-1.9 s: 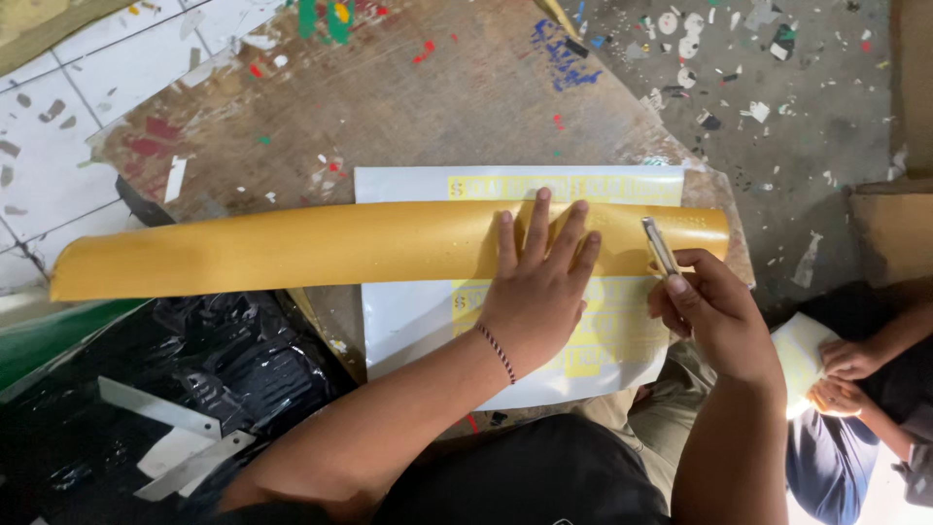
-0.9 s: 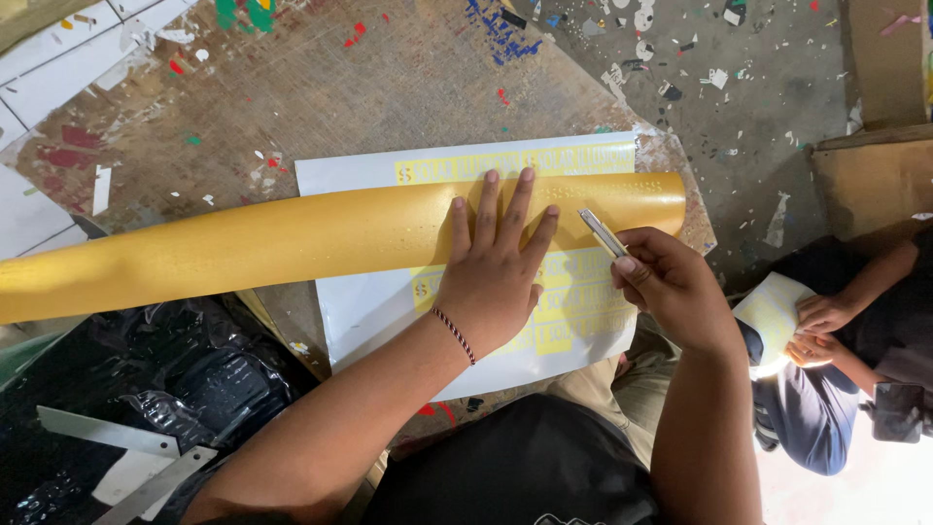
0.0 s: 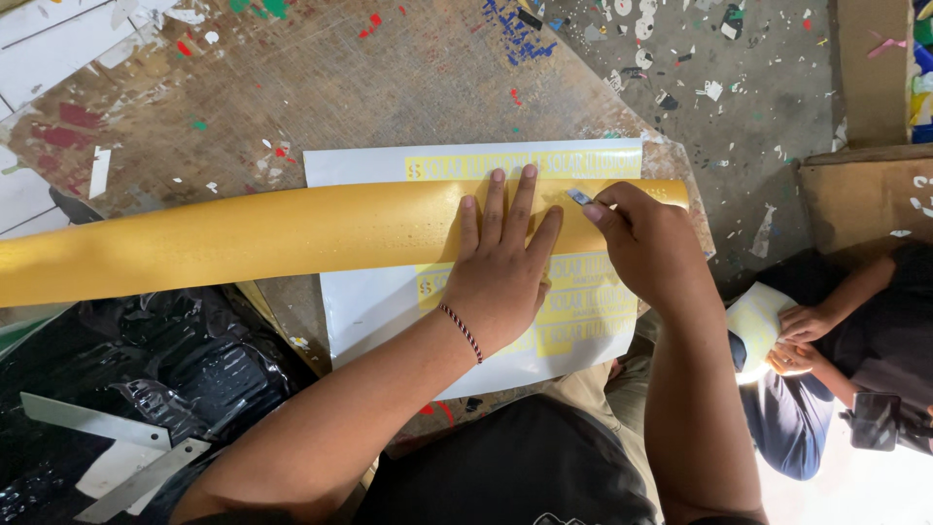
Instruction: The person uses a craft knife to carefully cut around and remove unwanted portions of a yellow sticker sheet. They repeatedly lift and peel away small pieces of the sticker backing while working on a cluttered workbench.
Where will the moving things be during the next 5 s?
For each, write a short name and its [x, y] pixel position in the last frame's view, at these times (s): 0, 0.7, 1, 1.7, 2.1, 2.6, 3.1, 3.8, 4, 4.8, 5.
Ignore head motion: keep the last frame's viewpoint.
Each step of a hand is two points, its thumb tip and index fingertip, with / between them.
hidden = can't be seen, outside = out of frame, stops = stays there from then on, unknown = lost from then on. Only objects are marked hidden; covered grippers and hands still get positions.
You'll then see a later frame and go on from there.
metal craft knife: [595, 209] [599, 215] [598, 211] [599, 213] [597, 213] [597, 211] [597, 211] [599, 213] [602, 211] [631, 285] [627, 298]
left hand: [542, 284]/[555, 207] [542, 285]/[550, 202] [542, 284]/[551, 203] [540, 284]/[540, 196] [541, 284]/[540, 197] [539, 284]/[540, 197] [539, 284]/[539, 196] [539, 288]/[540, 197] [538, 290]/[539, 198] [541, 275]/[543, 202] [536, 258]/[550, 199]
right hand: [585, 210]/[597, 207] [564, 198]/[595, 226] [565, 198]/[595, 225] [565, 199]/[598, 225] [562, 201]/[597, 227] [564, 200]/[597, 224] [562, 201]/[595, 226] [564, 202]/[604, 233] [567, 202]/[607, 233] [659, 269]/[615, 250] [627, 287]/[601, 276]

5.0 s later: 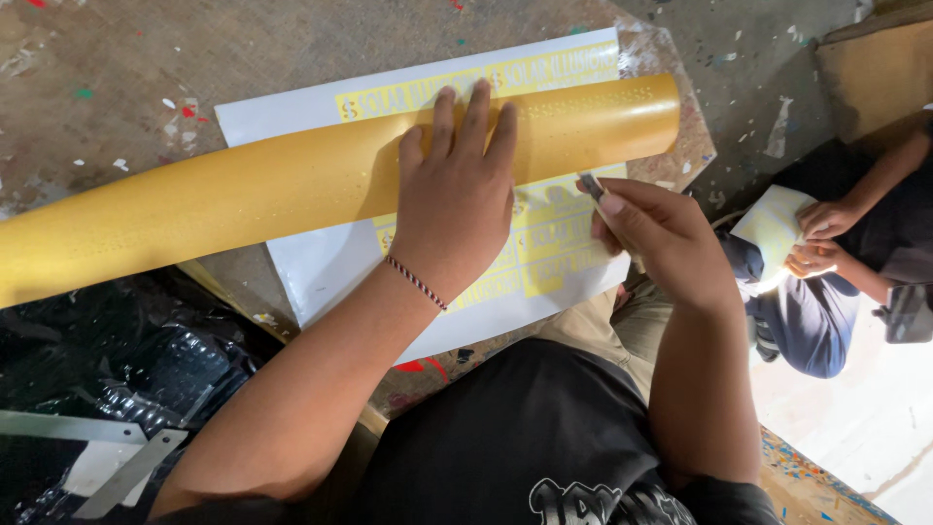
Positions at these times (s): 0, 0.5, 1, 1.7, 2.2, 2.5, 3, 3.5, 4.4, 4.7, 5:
metal craft knife: [609, 211] [586, 250] [591, 250] [593, 246] [592, 247] [592, 246] [591, 245] [591, 244] [630, 254] [644, 245] [629, 240]
left hand: [502, 180]/[507, 107] [523, 211]/[491, 222] [517, 244]/[481, 246] [522, 240]/[481, 249] [525, 237]/[482, 248] [525, 241]/[483, 248] [526, 238]/[483, 243] [530, 242]/[486, 240] [522, 234]/[484, 243] [532, 240]/[489, 241] [545, 236]/[486, 240]
right hand: [607, 198]/[580, 190] [563, 257]/[585, 247] [567, 252]/[586, 242] [565, 245]/[593, 245] [564, 246]/[593, 246] [566, 247]/[594, 243] [563, 243]/[591, 240] [563, 242]/[592, 240] [609, 255]/[625, 247] [625, 242]/[640, 239] [618, 236]/[622, 228]

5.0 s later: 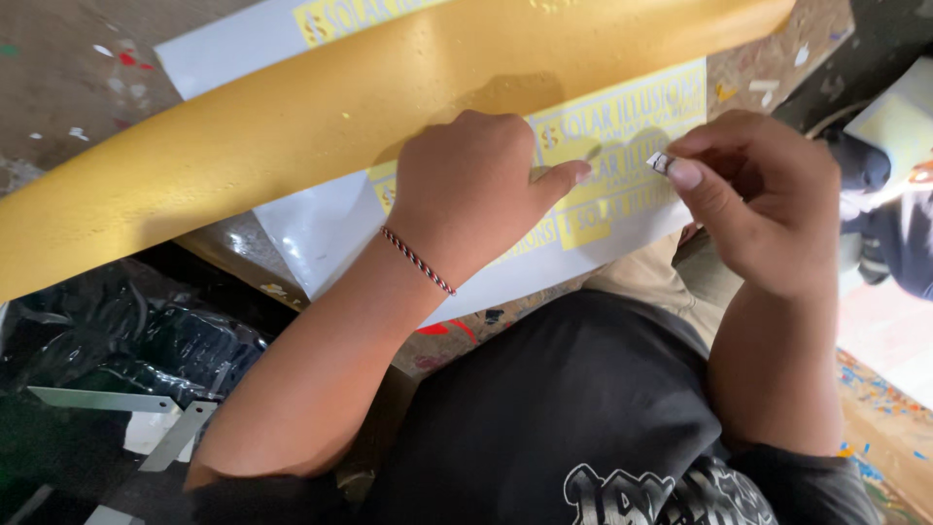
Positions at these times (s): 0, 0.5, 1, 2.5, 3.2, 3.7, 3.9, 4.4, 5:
metal craft knife: [697, 175] [665, 58] [610, 3] [614, 3] [650, 74] [654, 158] [650, 168] [659, 176] [660, 169]
left hand: [582, 174]/[507, 181] [524, 99]/[518, 56] [524, 104]/[512, 52] [525, 107]/[521, 45] [514, 100]/[506, 70] [521, 142]/[511, 149] [534, 174]/[523, 183] [563, 211]/[553, 214] [558, 188]/[544, 198]
right hand: [682, 170]/[688, 157] [642, 58]/[654, 44] [551, 2]/[597, 0] [555, 13]/[613, 4] [602, 88]/[638, 77] [599, 169]/[617, 156] [603, 183]/[618, 168] [601, 192]/[616, 175] [615, 179]/[632, 167]

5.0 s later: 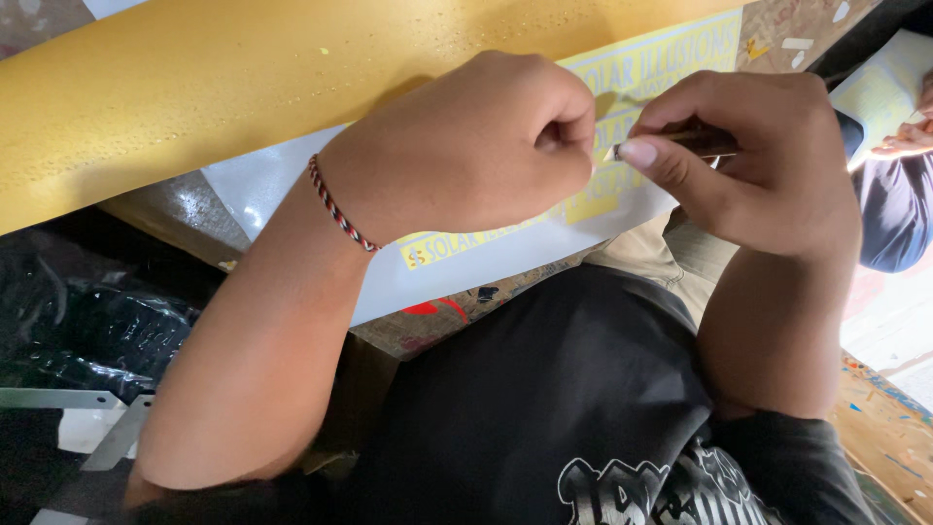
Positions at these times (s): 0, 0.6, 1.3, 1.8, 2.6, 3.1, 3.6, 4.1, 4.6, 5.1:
metal craft knife: [688, 140] [710, 175] [754, 238] [746, 233] [881, 148] outside [906, 59] outside outside outside
left hand: [579, 159]/[559, 170] [589, 122]/[534, 144] [640, 219]/[658, 209] [627, 223]/[683, 188] [594, 199]/[638, 171] outside unknown
right hand: [636, 149]/[656, 137] [663, 201]/[684, 158] [689, 214]/[717, 187] [675, 172]/[707, 173] [857, 109]/[921, 64] [894, 96]/[904, 95] [915, 47]/[895, 40] outside outside outside

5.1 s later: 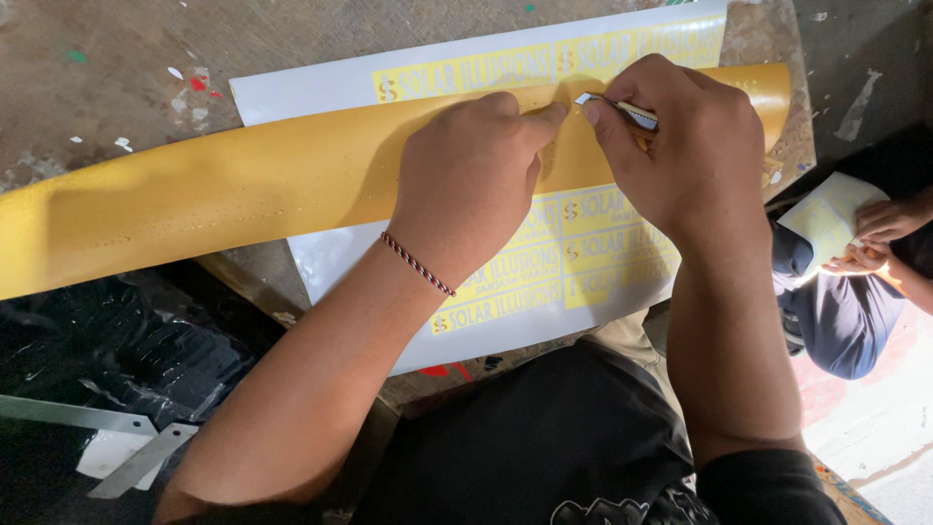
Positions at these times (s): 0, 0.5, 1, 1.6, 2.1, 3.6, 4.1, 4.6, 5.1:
metal craft knife: [636, 114] [633, 116] [635, 115] [630, 115] [638, 113] [649, 226] stops
left hand: [529, 151]/[558, 111] [530, 148]/[559, 106] [530, 146]/[561, 104] [530, 147]/[560, 106] [530, 146]/[560, 105] [572, 195]/[564, 178] [550, 221]/[545, 220] [559, 225]/[547, 210] [575, 231]/[555, 209]
right hand: [597, 109]/[622, 105] [595, 108]/[618, 100] [596, 110]/[623, 104] [588, 106]/[626, 113] [593, 105]/[626, 108] [606, 227]/[626, 216] [600, 240]/[626, 225] stops

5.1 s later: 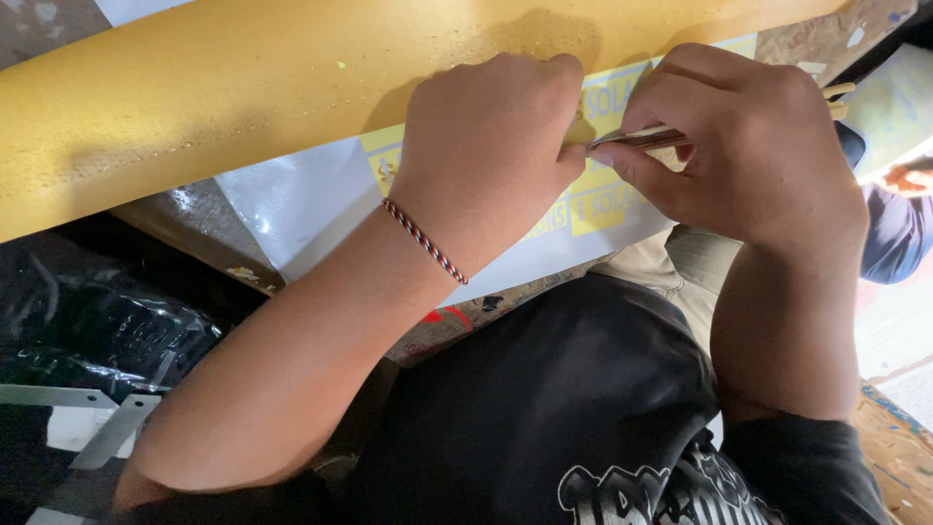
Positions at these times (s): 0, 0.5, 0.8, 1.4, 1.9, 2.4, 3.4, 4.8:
metal craft knife: [665, 137] [676, 134] [816, 109] [715, 0] outside outside outside outside
left hand: [573, 145]/[546, 118] [577, 148]/[548, 117] [578, 126]/[540, 118] [546, 28]/[544, 11] [534, 39]/[544, 30] [532, 36]/[551, 20] [527, 20]/[532, 32] [523, 22]/[514, 50]
right hand: [605, 154]/[637, 130] [629, 143]/[660, 126] [752, 124]/[787, 119] [671, 2]/outside outside outside outside outside

